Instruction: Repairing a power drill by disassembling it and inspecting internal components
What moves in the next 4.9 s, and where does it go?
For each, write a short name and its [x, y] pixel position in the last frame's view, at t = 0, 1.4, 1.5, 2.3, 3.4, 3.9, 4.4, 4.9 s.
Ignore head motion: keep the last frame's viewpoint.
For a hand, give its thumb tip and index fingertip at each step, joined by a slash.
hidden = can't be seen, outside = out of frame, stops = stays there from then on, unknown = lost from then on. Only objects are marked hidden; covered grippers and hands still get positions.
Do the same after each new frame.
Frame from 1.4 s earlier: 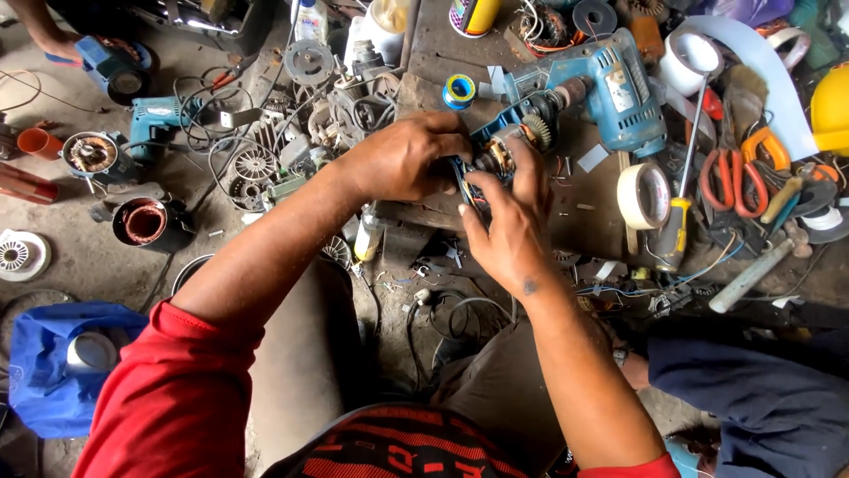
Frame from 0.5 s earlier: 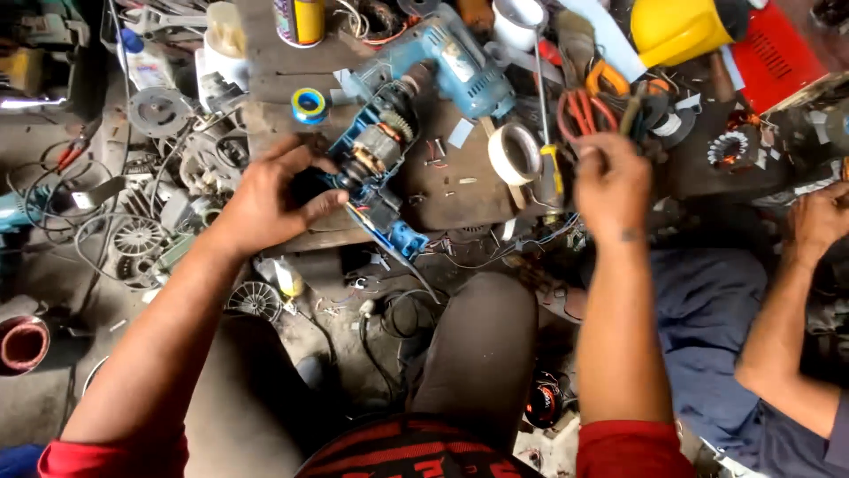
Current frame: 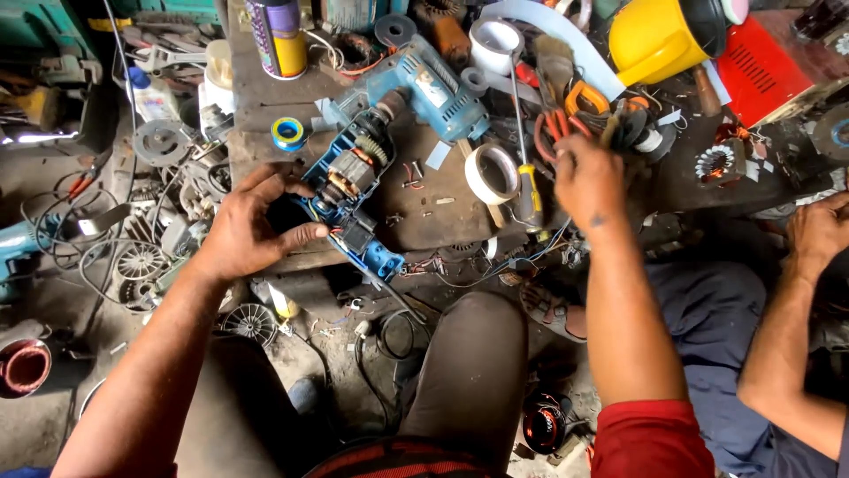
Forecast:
opened blue power drill with exposed motor: [349, 183] [296, 202] [301, 199] [303, 193] [314, 190] stops
large red-handled scissors: [558, 125] [337, 170] [340, 171] [344, 176] [349, 179] [347, 180] [348, 183] [345, 191]
left hand: [325, 232]/[311, 195] [304, 242]/[275, 198] [305, 241]/[276, 198] [308, 239]/[280, 201] [313, 238]/[286, 202] [311, 238]/[286, 203] [312, 239]/[286, 203] [316, 260]/[289, 203]
right hand: [560, 157]/[553, 151] [317, 185]/[309, 188] [319, 186]/[312, 190] [318, 191]/[309, 195] [319, 194]/[311, 201] [317, 194]/[310, 200] [318, 198]/[309, 201] [317, 212]/[311, 205]

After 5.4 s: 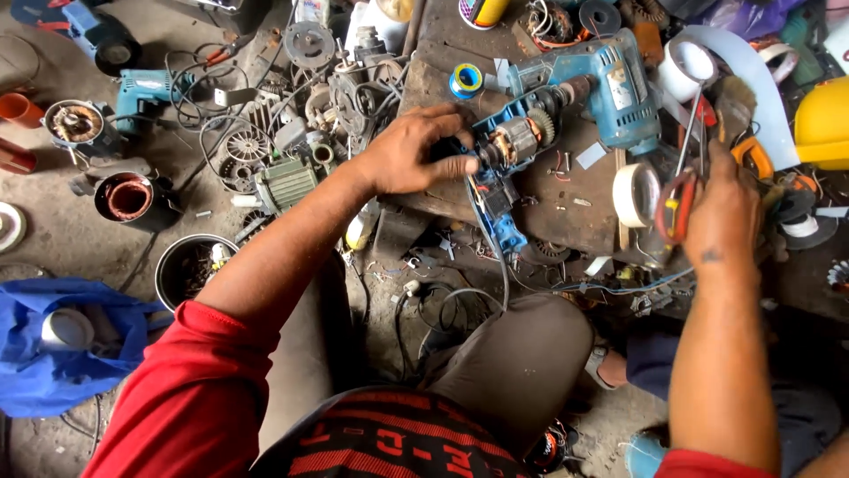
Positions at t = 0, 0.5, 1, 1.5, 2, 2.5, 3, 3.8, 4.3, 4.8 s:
left hand: [475, 169]/[466, 149] [469, 186]/[483, 175] [472, 199]/[477, 168] [457, 181]/[472, 169] [466, 178]/[478, 171] [469, 170]/[474, 159] [465, 156]/[475, 151] [472, 197]/[479, 183] [455, 199]/[475, 165] [466, 195]/[492, 165]
right hand: [703, 178]/[718, 139] [495, 259]/[512, 230] [497, 227]/[500, 226] [491, 225]/[489, 226] [480, 228]/[479, 206] [485, 238]/[481, 204] stops

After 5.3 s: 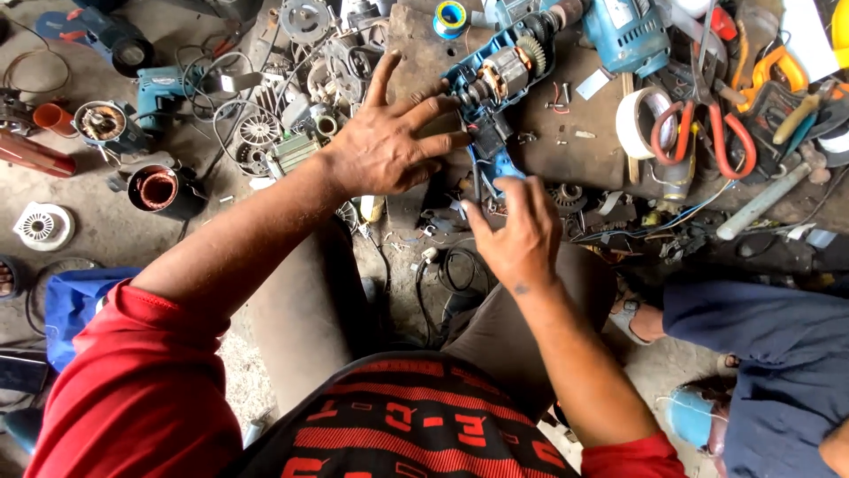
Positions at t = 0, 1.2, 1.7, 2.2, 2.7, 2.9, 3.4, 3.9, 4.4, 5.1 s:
small cord clamp with screws: [527, 138] [527, 138] [527, 138] [527, 138] [527, 138] [524, 137] [504, 181] stops
left hand: [442, 175]/[473, 135] [484, 149]/[470, 134] [485, 186]/[499, 171] [475, 200]/[497, 170] [504, 200]/[511, 170] [506, 184]/[505, 167] [507, 197]/[496, 168] [493, 194]/[484, 166] [493, 187]/[485, 166] [495, 190]/[481, 173]
right hand: [465, 203]/[497, 189] [514, 193]/[492, 160] [530, 188]/[498, 180] [519, 200]/[519, 194] [540, 134]/[536, 119] [534, 143]/[532, 129] [517, 178]/[510, 175] [515, 168]/[501, 168] [510, 167]/[499, 164] [513, 176]/[504, 164]

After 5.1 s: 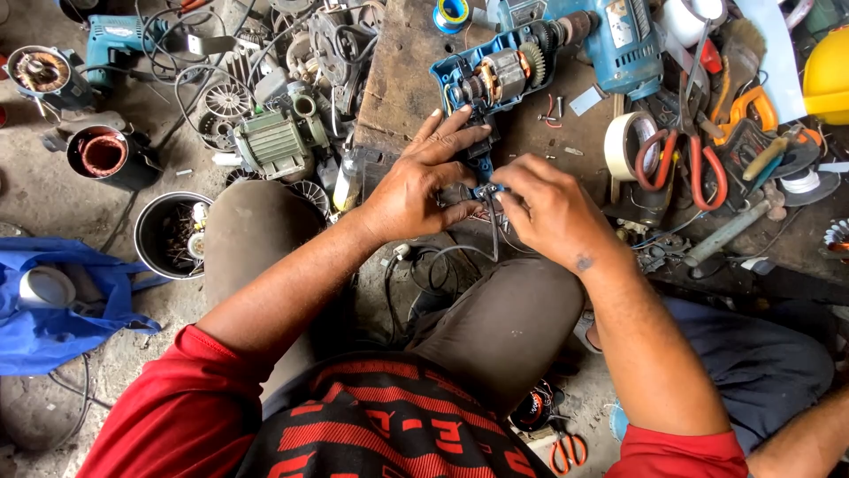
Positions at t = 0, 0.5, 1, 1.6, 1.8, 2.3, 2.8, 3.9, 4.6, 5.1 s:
opened blue power drill with exposed motor: [492, 86] [493, 85] [495, 85] [493, 86] [488, 89] [479, 85] [473, 83] [475, 107] [517, 95] [497, 89]
long screwdriver with yellow and grey handle: [666, 155] [666, 155] [666, 155] [666, 155] [666, 155] [666, 155] [666, 155] hidden [671, 169] [676, 180]
small cord clamp with screws: [487, 191] [487, 189] [485, 192] [479, 194] [474, 195] [473, 192] [468, 192] hidden [507, 197] [491, 194]
left hand: [482, 207]/[470, 187] [477, 193]/[474, 189] [470, 196]/[474, 189] [462, 202]/[476, 186] [456, 201]/[472, 186] [449, 198]/[464, 188] [449, 198]/[462, 185] [456, 209]/[470, 170] [498, 207]/[494, 198] [482, 201]/[476, 196]
right hand: [501, 194]/[494, 181] [498, 190]/[491, 176] [494, 196]/[490, 192] [489, 192]/[483, 194] [486, 189]/[481, 187] [484, 190]/[475, 183] [478, 190]/[473, 185] [488, 199]/[476, 179] [656, 215]/[686, 198] unknown

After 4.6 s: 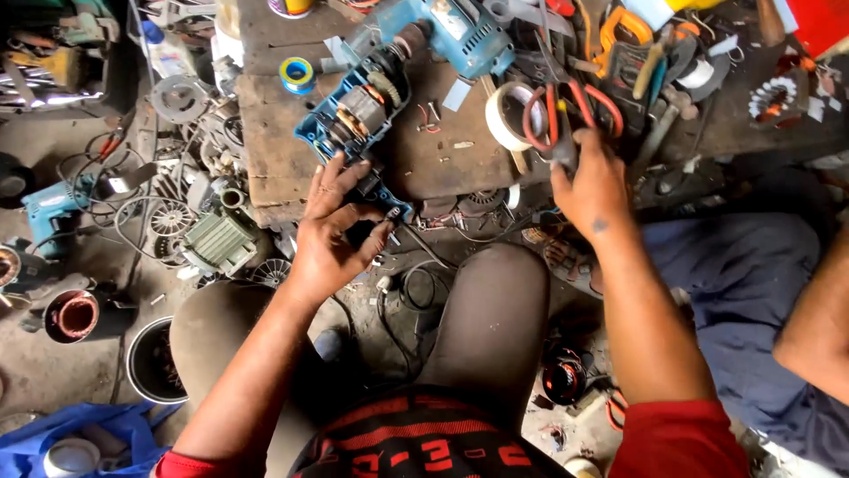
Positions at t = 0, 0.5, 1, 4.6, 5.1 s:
opened blue power drill with exposed motor: [356, 123] [333, 127] [332, 133] [336, 133] [324, 127]
long screwdriver with yellow and grey handle: [558, 113] [542, 129] [511, 160] [493, 154] [486, 150]
left hand: [390, 225]/[382, 218] [370, 227]/[364, 224] [374, 233]/[363, 226] [380, 241]/[368, 229] [367, 237]/[358, 225]

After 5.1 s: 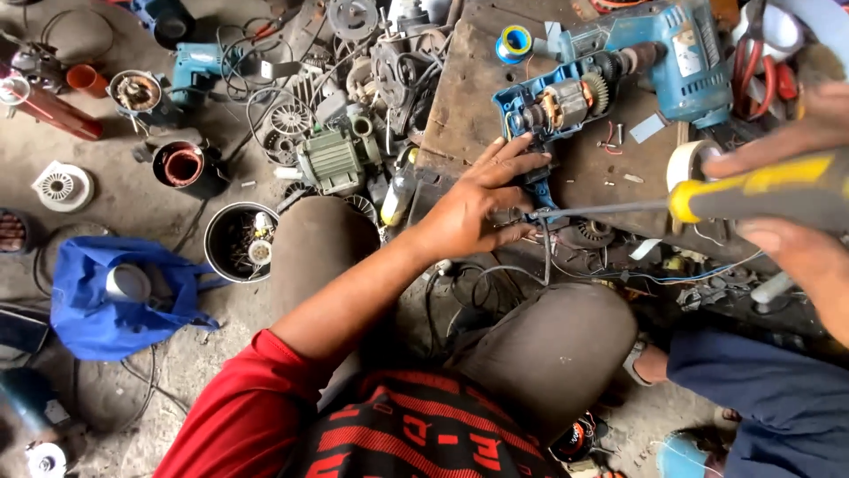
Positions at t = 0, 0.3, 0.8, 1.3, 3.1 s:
opened blue power drill with exposed motor: [553, 113] [560, 117] [557, 118] [561, 119] [577, 124]
long screwdriver with yellow and grey handle: [683, 202] [685, 207] [727, 204] hidden [727, 199]
left hand: [534, 230]/[527, 214] [536, 234]/[529, 216] [533, 231]/[560, 206] stops
right hand: [743, 232]/[719, 169] [776, 193]/[747, 150] [810, 196]/[808, 160] unknown

